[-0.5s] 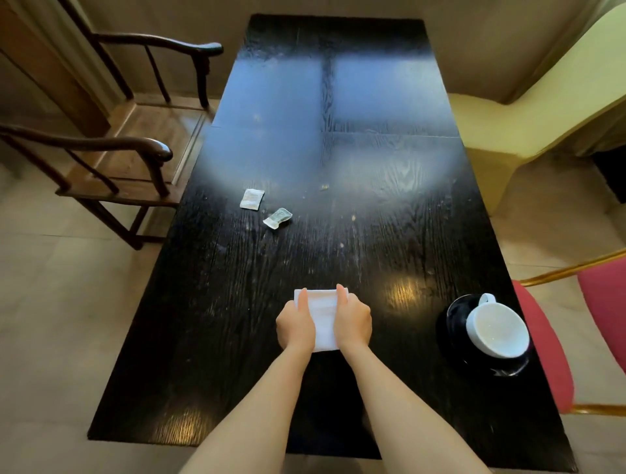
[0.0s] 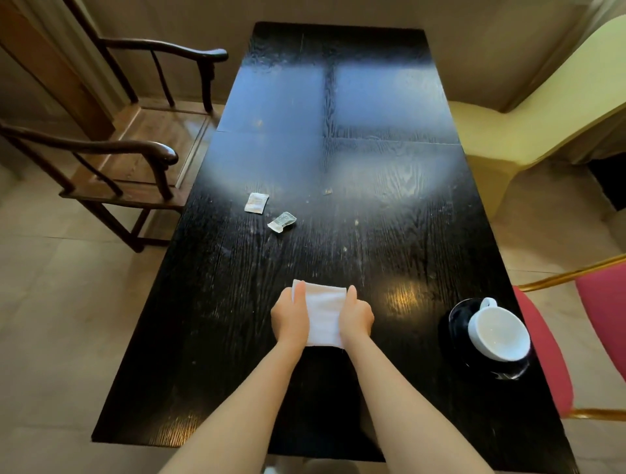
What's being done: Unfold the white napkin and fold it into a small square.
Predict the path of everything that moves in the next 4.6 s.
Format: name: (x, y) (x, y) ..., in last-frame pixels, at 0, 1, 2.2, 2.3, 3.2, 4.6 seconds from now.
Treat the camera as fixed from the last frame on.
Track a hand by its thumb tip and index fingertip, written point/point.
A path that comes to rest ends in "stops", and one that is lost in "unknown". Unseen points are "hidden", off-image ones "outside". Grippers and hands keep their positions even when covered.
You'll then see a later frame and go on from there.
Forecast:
white folded napkin: (324, 314) (310, 289) (403, 263) (418, 262) (449, 266) (447, 256)
left hand: (297, 282)/(305, 302) (296, 271)/(301, 282) (392, 224)/(393, 243) (409, 223)/(411, 242) (453, 236)/(439, 251) (444, 243)/(435, 233)
right hand: (355, 286)/(340, 307) (330, 262)/(327, 283) (442, 226)/(431, 247) (458, 225)/(447, 245) (483, 234)/(486, 249) (489, 252)/(480, 237)

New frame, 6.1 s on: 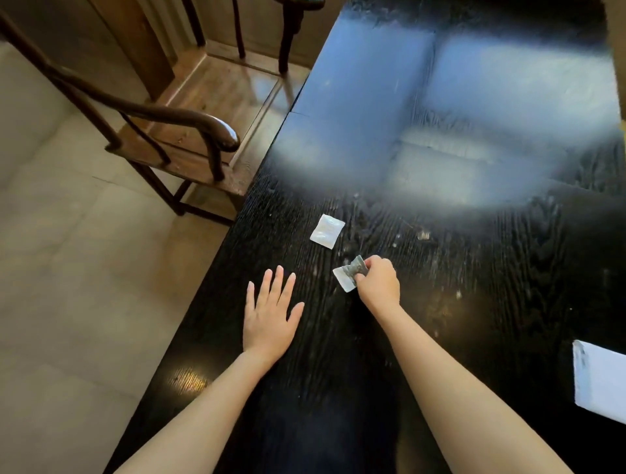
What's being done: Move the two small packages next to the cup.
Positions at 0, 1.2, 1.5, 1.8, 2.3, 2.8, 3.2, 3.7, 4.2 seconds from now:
small crinkled green-silver packet: (350, 274) (274, 293) (280, 293) (295, 303) (378, 385) outside outside outside outside
small white and green packet: (328, 231) (327, 232) (314, 266) (315, 290) (378, 379) outside outside outside outside
left hand: (299, 302)/(286, 272) (264, 279)/(264, 256) (271, 274)/(274, 252) (293, 277)/(298, 254) (384, 348)/(386, 321) outside/(603, 473) outside outside outside
right hand: (362, 274)/(363, 268) (338, 240)/(336, 237) (319, 270)/(311, 262) (325, 288)/(325, 283) (385, 352)/(382, 337) outside outside outside outside

